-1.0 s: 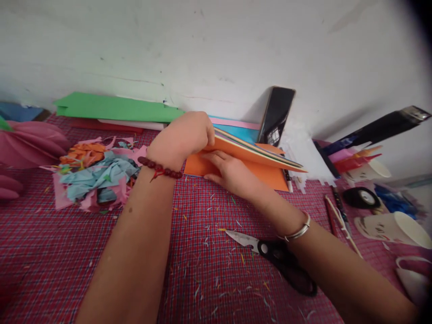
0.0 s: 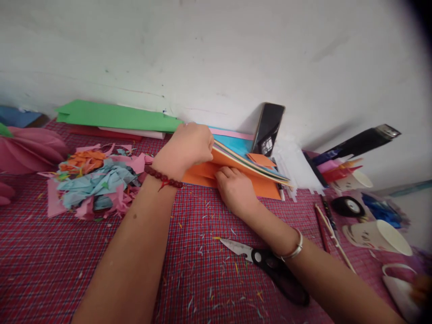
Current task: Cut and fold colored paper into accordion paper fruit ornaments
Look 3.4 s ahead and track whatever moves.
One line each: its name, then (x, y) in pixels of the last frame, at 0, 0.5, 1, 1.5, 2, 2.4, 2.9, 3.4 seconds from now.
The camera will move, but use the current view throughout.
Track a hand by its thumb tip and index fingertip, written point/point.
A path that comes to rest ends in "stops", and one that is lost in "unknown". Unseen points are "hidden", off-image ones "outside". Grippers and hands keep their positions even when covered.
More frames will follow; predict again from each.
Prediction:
stack of colored paper sheets: (228, 148) (233, 153) (235, 152) (239, 151) (246, 148) stops
large orange paper sheet: (228, 179) (232, 183) (238, 193) (241, 193) (235, 258) (216, 260) (215, 264) (221, 290)
left hand: (207, 154)/(207, 157) (229, 164)/(228, 165) (224, 162)/(223, 163) (228, 158)/(226, 157) (231, 153)/(230, 153) (231, 155)/(230, 155) stops
right hand: (219, 180)/(218, 183) (225, 179)/(219, 177) (239, 196)/(237, 197) (245, 193)/(242, 194) outside (272, 210)/(264, 207) (241, 217)/(242, 206) (240, 254)/(233, 246)

